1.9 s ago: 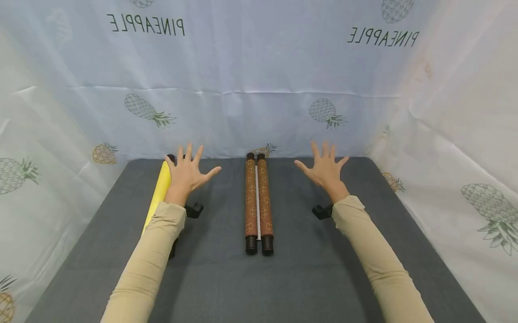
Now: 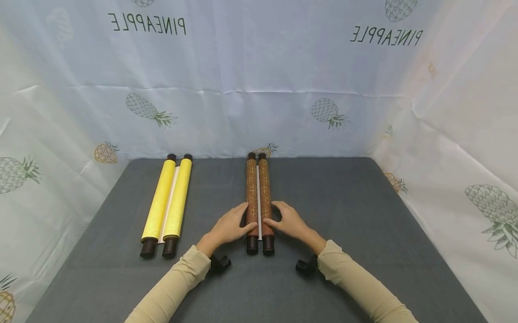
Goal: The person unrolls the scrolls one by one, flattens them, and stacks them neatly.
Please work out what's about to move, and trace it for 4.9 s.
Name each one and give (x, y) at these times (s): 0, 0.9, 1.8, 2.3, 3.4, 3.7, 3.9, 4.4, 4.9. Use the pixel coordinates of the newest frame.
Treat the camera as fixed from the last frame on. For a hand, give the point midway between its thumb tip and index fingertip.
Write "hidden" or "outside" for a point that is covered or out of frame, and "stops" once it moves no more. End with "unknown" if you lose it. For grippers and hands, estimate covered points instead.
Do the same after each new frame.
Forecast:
left hand: (251, 215) (247, 216) (243, 218) (240, 218) (240, 223) (238, 221) (237, 221) (231, 221) (227, 220)
right hand: (268, 213) (268, 215) (273, 215) (278, 214) (282, 218) (285, 217) (284, 217) (287, 217) (293, 216)

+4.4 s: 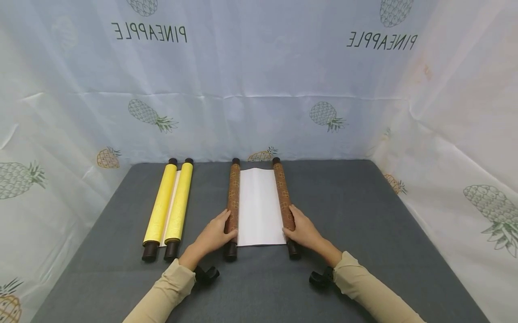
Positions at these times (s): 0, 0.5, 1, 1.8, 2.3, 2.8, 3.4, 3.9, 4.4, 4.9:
left hand: (232, 224) (228, 222) (223, 221) (220, 220) (220, 220) (215, 221) (214, 222) (209, 222) stops
right hand: (287, 219) (293, 218) (293, 220) (297, 219) (299, 219) (302, 221) (305, 224) (308, 223) stops

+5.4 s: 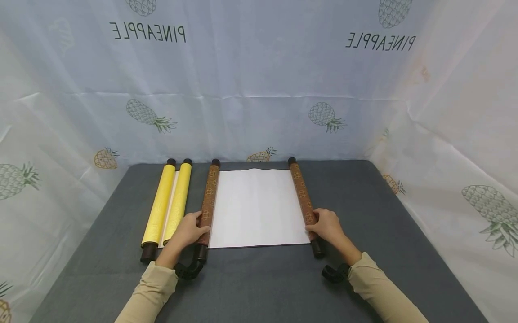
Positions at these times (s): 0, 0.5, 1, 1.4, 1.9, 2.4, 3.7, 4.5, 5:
right hand: (311, 223) (315, 221) (315, 223) (317, 222) (319, 222) (321, 223) (329, 223) (332, 223) (336, 218)

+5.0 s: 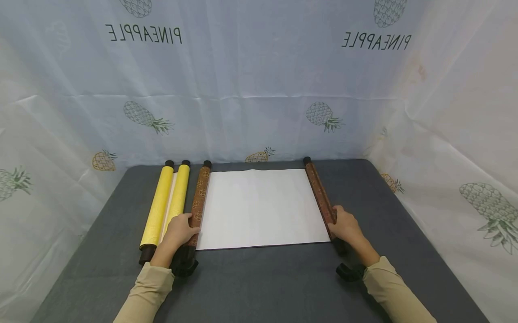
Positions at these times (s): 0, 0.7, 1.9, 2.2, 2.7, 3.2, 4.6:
brown patterned scroll: (260, 207) (261, 208) (274, 208) (278, 208) (275, 208) (275, 208) (281, 208)
left hand: (191, 225) (192, 225) (204, 224) (207, 222) (200, 226) stops
right hand: (335, 218) (338, 220) (358, 223) (364, 222) (364, 224) (364, 223) (374, 224)

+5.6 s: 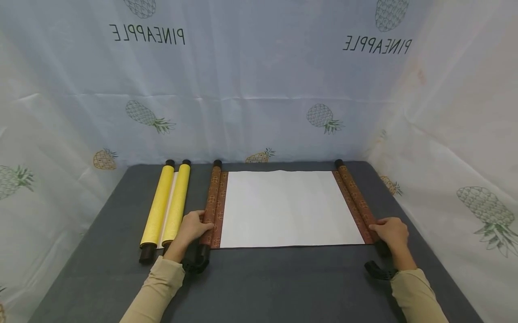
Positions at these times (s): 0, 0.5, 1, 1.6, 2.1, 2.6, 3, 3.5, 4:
left hand: (206, 220) (198, 219) (167, 215) (137, 225) (142, 227) (143, 227) (145, 227) (152, 228) (160, 226)
right hand: (379, 227) (372, 215) (318, 218) (251, 227) (213, 228) (181, 233) (169, 237) (160, 245) (172, 235)

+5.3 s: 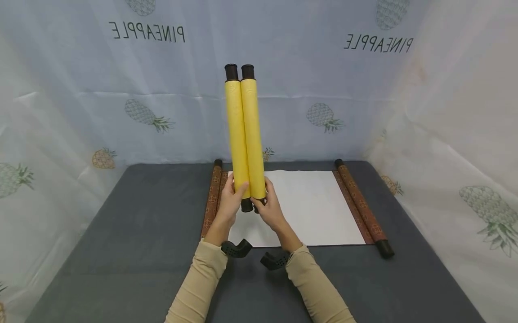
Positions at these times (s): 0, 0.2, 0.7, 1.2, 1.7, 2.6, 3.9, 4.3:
yellow scroll: (245, 139) (248, 138) (247, 140) (256, 137) (255, 140) (254, 137) (259, 134) (261, 134)
left hand: (242, 176) (244, 173) (247, 176) (254, 185) (254, 188) (242, 181) stops
right hand: (255, 186) (254, 186) (257, 187) (263, 186) (265, 189) (270, 182) (277, 182) (280, 181)

